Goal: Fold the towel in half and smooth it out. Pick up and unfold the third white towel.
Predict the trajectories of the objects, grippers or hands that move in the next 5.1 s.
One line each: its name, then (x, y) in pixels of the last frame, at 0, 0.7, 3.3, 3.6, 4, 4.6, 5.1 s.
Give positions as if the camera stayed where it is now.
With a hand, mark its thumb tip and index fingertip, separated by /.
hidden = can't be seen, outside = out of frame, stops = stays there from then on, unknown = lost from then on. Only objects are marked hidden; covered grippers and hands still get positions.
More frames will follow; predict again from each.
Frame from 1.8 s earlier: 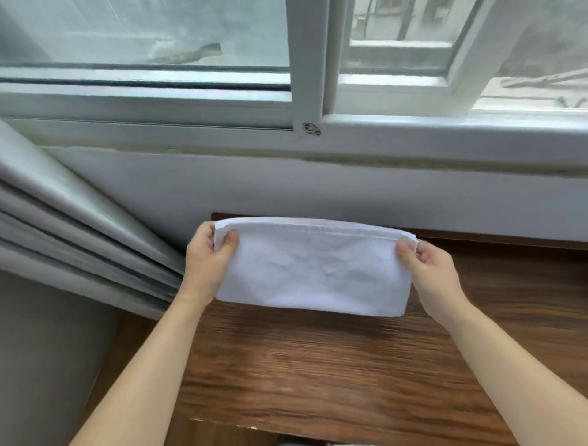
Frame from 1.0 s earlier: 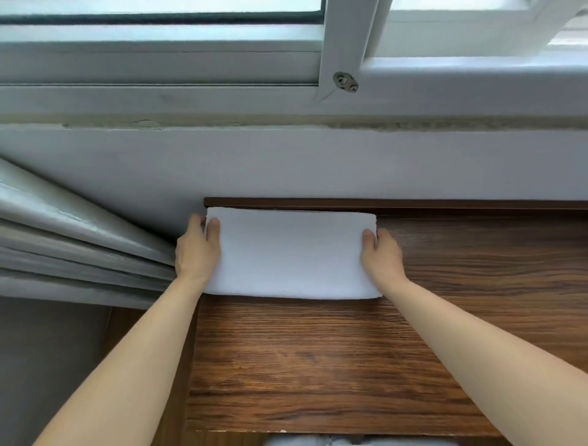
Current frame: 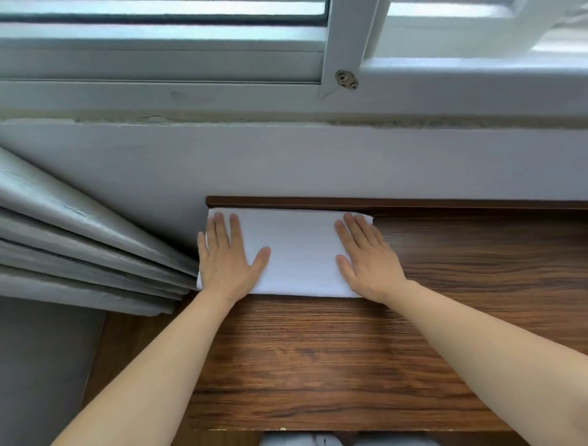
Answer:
left hand: (264, 246)/(229, 215) outside unknown
right hand: (341, 254)/(341, 221) outside outside outside outside outside outside

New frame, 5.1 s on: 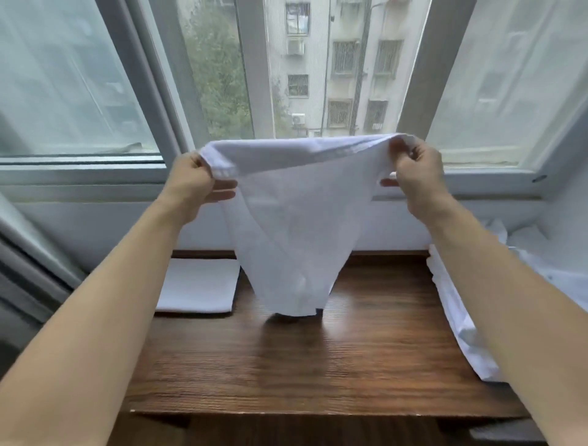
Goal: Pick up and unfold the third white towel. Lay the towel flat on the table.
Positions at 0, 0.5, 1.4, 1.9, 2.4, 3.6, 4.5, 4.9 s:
white towel: (296, 216) (316, 253) (304, 312) (301, 307) (304, 288) (313, 279) (294, 277) (293, 274)
left hand: (228, 164)/(235, 162) (227, 233)/(228, 249) (248, 282)/(245, 293) (255, 276)/(252, 285) (262, 268)/(264, 277) (298, 260)/(303, 276) (292, 252)/(297, 259) (282, 242)/(286, 246)
right hand: (393, 141)/(385, 146) (398, 208)/(396, 228) (338, 267)/(343, 281) (333, 270)/(332, 273) (342, 252)/(338, 258) (324, 230)/(322, 249) (288, 259)/(293, 259) (299, 261)/(294, 259)

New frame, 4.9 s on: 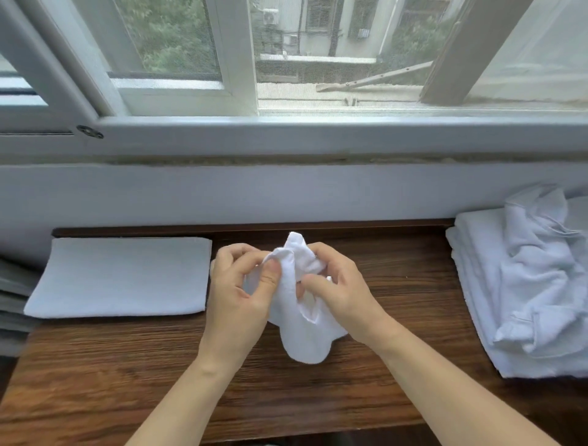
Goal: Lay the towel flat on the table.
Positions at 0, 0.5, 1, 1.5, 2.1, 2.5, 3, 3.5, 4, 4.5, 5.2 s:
white towel: (296, 303) (297, 315) (310, 329) (317, 301) (305, 300) (313, 300) (306, 300) (322, 303) (361, 253) (373, 289) (403, 313)
left hand: (277, 257)/(283, 258) (289, 252)/(296, 259) (294, 257)/(290, 257) (183, 235)/(183, 238) (145, 240)/(142, 240) (159, 244)/(159, 244) (148, 244)/(150, 243) (161, 243)/(161, 242) (192, 173)/(199, 186) (372, 200)/(359, 195) (324, 342)/(321, 316)
right hand: (302, 274)/(294, 270) (299, 266)/(284, 261) (299, 280)/(284, 264) (458, 204)/(415, 221) (387, 289)/(388, 285) (419, 262)/(426, 261) (417, 271)/(414, 265) (433, 264)/(439, 256) (497, 174)/(500, 177) (396, 230)/(384, 191) (489, 287)/(445, 249)

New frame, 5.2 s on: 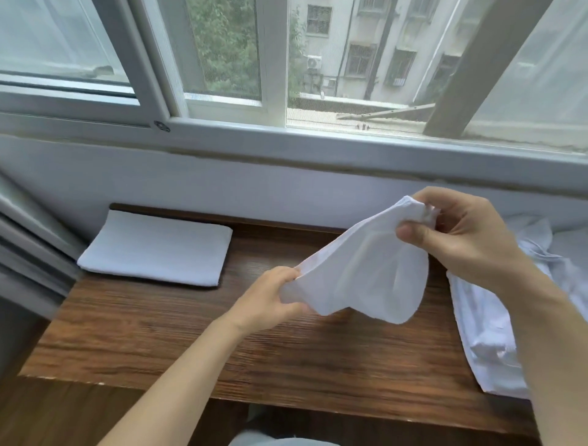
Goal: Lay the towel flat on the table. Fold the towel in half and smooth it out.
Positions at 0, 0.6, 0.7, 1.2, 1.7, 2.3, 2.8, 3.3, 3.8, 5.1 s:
white towel: (367, 267) (380, 258) (387, 261) (343, 259) (349, 217) (336, 306) (318, 317) (315, 313) (315, 313) (154, 256)
left hand: (312, 306)/(312, 286) (329, 261)/(317, 222) (378, 254)/(361, 195) (319, 184)/(317, 190) (254, 155)/(256, 169) (241, 282)/(244, 288) (249, 276)/(248, 286) (310, 320)/(310, 293) (274, 298)/(259, 272) (69, 230)/(65, 229)
right hand: (408, 222)/(398, 215) (402, 223)/(413, 220) (380, 225)/(396, 223) (405, 218)/(404, 189) (459, 188)/(460, 189) (434, 317)/(429, 317) (389, 291)/(384, 298) (322, 318)/(325, 296) (362, 306)/(378, 286) (235, 237)/(229, 238)

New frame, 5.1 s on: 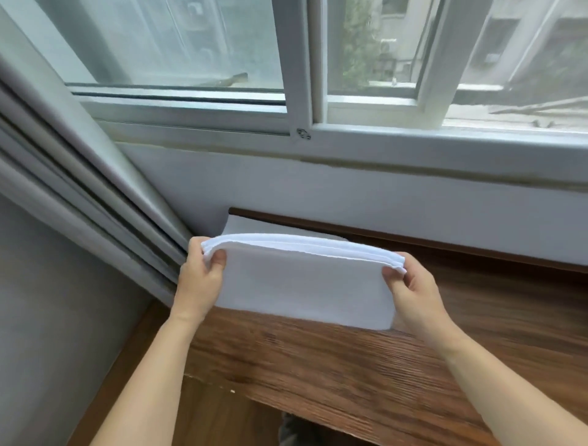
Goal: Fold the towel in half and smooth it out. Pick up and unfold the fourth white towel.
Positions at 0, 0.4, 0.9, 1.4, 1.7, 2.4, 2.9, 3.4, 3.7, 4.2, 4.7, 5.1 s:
white towel: (303, 280) (284, 254) (278, 254) (268, 252) stops
white towel: outside outside outside outside outside outside outside outside outside outside outside (523, 284)
left hand: (221, 246)/(217, 244) (236, 214)/(230, 223) (229, 216)/(223, 226) (276, 246)/(279, 226) (269, 247)/(253, 219) (498, 201)/(493, 217) outside outside outside outside outside (587, 198)/outside
right hand: (386, 263)/(376, 263) (343, 235)/(345, 243) (335, 243)/(341, 254) (282, 258)/(288, 234) (296, 257)/(310, 233) (507, 207)/(491, 221) outside outside outside outside outside outside

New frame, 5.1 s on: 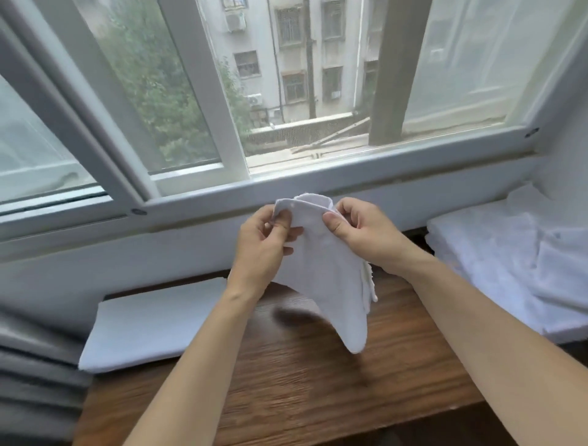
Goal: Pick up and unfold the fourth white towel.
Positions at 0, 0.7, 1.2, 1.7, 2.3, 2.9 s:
white towel: (323, 267) (298, 309) (289, 281) (278, 279) (288, 318) (293, 324)
left hand: (287, 209)/(297, 211) (258, 259)/(270, 261) (247, 209)/(252, 219) (220, 172)/(224, 200) (227, 283)/(224, 297) (252, 316)/(251, 330)
right hand: (323, 216)/(335, 230) (278, 257)/(282, 280) (339, 231)/(346, 255) (307, 262)/(315, 267) (342, 301)/(338, 310) (322, 282)/(319, 286)

